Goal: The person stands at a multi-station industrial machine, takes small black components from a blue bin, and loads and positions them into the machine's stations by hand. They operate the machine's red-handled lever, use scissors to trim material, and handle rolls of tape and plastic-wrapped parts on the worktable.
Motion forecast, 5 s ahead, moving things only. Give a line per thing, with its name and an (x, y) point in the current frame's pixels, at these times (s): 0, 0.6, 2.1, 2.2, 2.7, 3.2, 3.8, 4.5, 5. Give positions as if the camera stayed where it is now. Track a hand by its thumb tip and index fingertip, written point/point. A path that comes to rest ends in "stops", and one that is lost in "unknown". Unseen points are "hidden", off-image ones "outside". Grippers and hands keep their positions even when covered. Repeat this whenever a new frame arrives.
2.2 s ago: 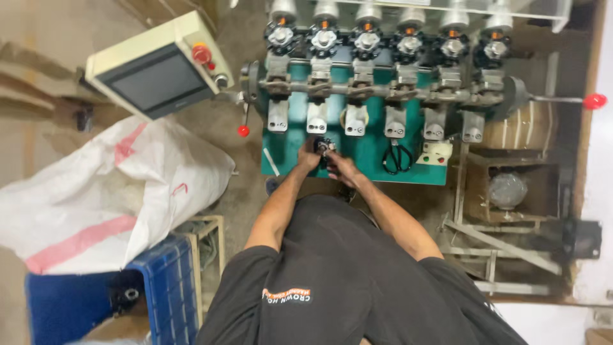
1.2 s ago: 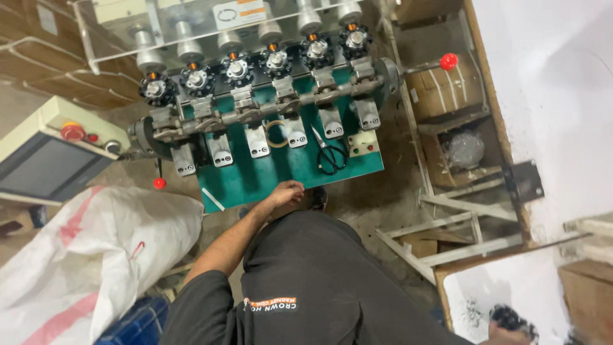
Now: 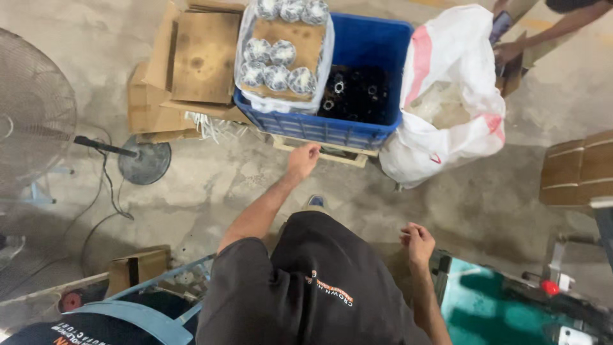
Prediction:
plastic-wrapped stator core: (302, 80) (297, 89) (365, 82) (363, 90) hidden hidden hidden hidden hidden
plastic-wrapped stator core: (315, 11) (315, 11) (315, 11) (315, 11) (315, 8) (318, 13) (369, 82) (355, 96) (351, 96)
crumpled plastic wrappers: hidden hidden (366, 83) (358, 69) (383, 120) (376, 106) (366, 113) (366, 118) (359, 106)
left hand: (320, 147)/(321, 142) (302, 87)/(297, 89) (365, 89)/(366, 88) (365, 88)/(370, 90) (320, 12)/(314, 17) (325, 15)/(320, 22) (367, 63)/(364, 61) (353, 99)/(353, 88) (350, 85)/(347, 88)
right hand: (411, 220)/(407, 219) (373, 136)/(370, 138) (363, 68)/(362, 72) (359, 71)/(361, 74) (378, 98)/(376, 101) (368, 77)/(364, 82) (364, 87)/(356, 87) (355, 100)/(357, 101) (357, 84)/(357, 84)

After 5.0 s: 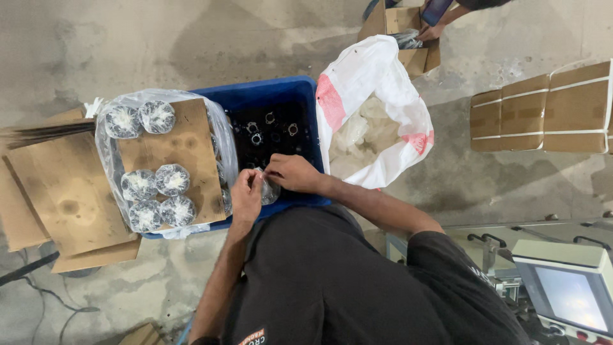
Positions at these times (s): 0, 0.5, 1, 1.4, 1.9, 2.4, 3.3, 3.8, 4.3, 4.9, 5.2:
plastic-wrapped stator core: (157, 116) (157, 116) (154, 114) (177, 117) (253, 163) (277, 193) (278, 199) (256, 186) (256, 162) (251, 179) (258, 167)
crumpled plastic wrappers: (280, 183) (268, 170) (291, 183) (270, 171) (279, 180) (287, 195) (284, 203) (288, 195) (281, 177) (270, 196) (257, 156)
left hand: (262, 174)/(260, 176) (199, 156)/(199, 160) (152, 105)/(143, 106) (146, 126)/(144, 132) (233, 177)/(232, 177) (262, 190)/(262, 196) (268, 196)/(267, 196) (244, 195)/(241, 198) (231, 195)/(228, 198) (251, 179)/(248, 168) (259, 164)/(259, 154)
right hand: (269, 178)/(269, 175) (275, 166)/(277, 164) (274, 165)/(277, 170) (258, 148)/(248, 136) (266, 153)/(254, 151) (268, 180)/(264, 175) (261, 185)/(260, 191) (265, 180)/(264, 183) (273, 153)/(272, 153) (251, 168)/(253, 165) (251, 145)/(253, 142)

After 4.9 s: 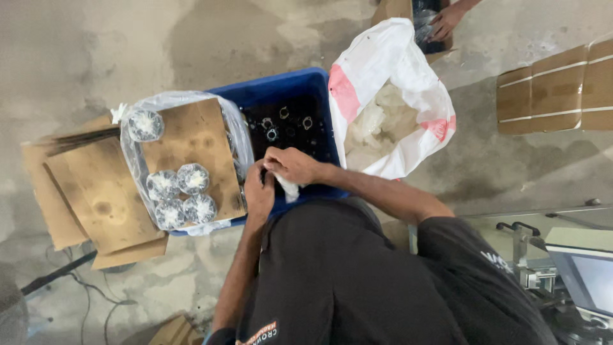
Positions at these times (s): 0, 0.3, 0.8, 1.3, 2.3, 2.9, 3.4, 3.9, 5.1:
plastic-wrapped stator core: (269, 172) (275, 160) hidden hidden hidden hidden hidden hidden hidden
crumpled plastic wrappers: (288, 188) (274, 149) hidden hidden hidden hidden hidden hidden hidden
black stator core: hidden hidden hidden hidden hidden hidden hidden (325, 197) outside
black stator core with silver hub: hidden hidden hidden hidden hidden hidden hidden (299, 146) (484, 326)
left hand: (269, 172)/(266, 162) (276, 157)/(275, 147) (271, 167)/(273, 163) (296, 195)/(292, 177) (275, 159)/(274, 152) (308, 158)/(317, 142) (311, 158)/(322, 138) (303, 144)/(303, 132) (469, 340)/(486, 336)
right hand: (269, 161)/(270, 159) (268, 138)/(269, 135) (383, 149)/(385, 140) (297, 174)/(299, 156) (281, 159)/(289, 148) (302, 182)/(308, 179) (298, 181)/(305, 173) (325, 198)/(331, 188) outside

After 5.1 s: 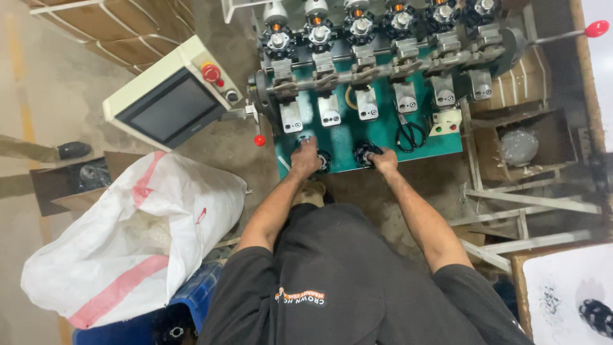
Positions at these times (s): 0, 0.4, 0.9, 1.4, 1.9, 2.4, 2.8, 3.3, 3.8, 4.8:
black stator core: hidden hidden (410, 127) (468, 99) stops
black stator core: hidden hidden hidden hidden (401, 132) (415, 124) (436, 107) (431, 108) stops
black stator core: (366, 154) (370, 141) (368, 134) (368, 134) (368, 134) (368, 134) (368, 134) (368, 134) (368, 134) (394, 114)
black stator core with silver hub: (306, 142) (333, 112) stops
left hand: (322, 155)/(317, 138) (336, 129)/(333, 119) (387, 121)/(401, 121) (442, 87)/(473, 86) (407, 144)/(404, 124) (404, 117)/(393, 105) (403, 96)/(433, 94) (409, 95)/(437, 97) (346, 137)/(328, 118) (378, 96)/(405, 99)
right hand: (361, 147)/(368, 142) (371, 144)/(371, 145) (409, 140)/(404, 143) (458, 119)/(453, 119) (442, 139)/(433, 136) (405, 130)/(394, 138) (420, 121)/(414, 119) (422, 126)/(417, 125) (416, 140)/(407, 142) (387, 132)/(381, 131)

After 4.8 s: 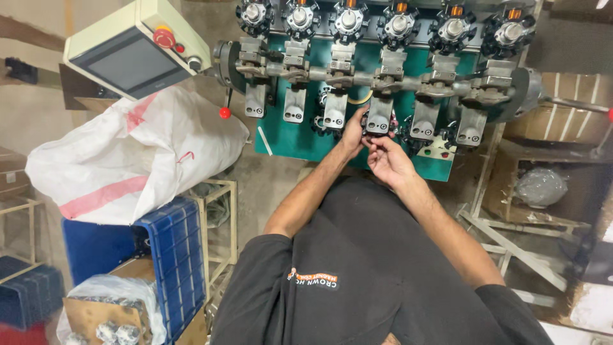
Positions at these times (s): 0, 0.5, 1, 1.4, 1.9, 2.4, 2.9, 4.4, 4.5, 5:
black stator core: hidden hidden (373, 149) (339, 143) (340, 125) (332, 123) stops
black stator core: hidden hidden hidden hidden hidden (307, 127) (329, 152) (287, 121) stops
black stator core with silver hub: (326, 95) (326, 95) (326, 95) (326, 95) (326, 95) (326, 95) (326, 95) (329, 100) (333, 106) (306, 150)
left hand: (371, 98)/(399, 111) (347, 161)/(344, 161) (370, 136)/(358, 106) (321, 112)/(336, 132) (330, 97)/(360, 108) (340, 134)/(319, 103) (325, 166)/(333, 136) (323, 83)/(340, 85) (324, 80)/(338, 81) (294, 134)/(299, 124)
right hand: (373, 138)/(370, 135) (392, 167)/(385, 165) (354, 152)/(361, 134) (339, 145)/(342, 148) (339, 138)/(336, 136) (377, 162)/(371, 163) (332, 150)/(332, 143) (347, 168)/(343, 167) (356, 163)/(352, 163) (313, 153)/(310, 156)

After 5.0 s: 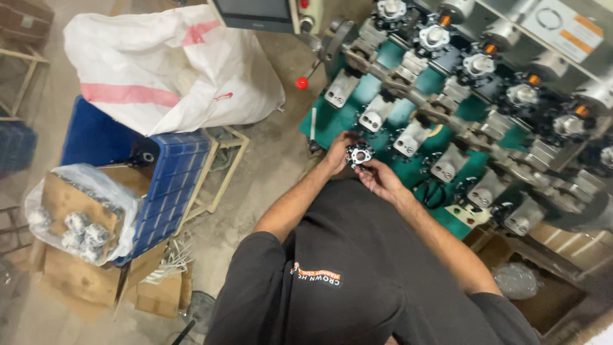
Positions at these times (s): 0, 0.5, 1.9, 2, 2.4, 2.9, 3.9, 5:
black stator core with silver hub: (359, 154) (342, 103) (338, 99) stops
left hand: (356, 133)/(364, 126) (341, 80)/(363, 96) (315, 46)/(312, 52) (314, 43)/(311, 50) (316, 39)/(314, 47) (316, 39)/(317, 53) (316, 43)/(317, 45) (315, 43)/(319, 48)
right hand: (362, 159)/(357, 160) (343, 117)/(341, 114) (611, 245)/outside (609, 248)/outside (604, 237)/outside (606, 232)/outside (604, 229)/outside (603, 229)/outside

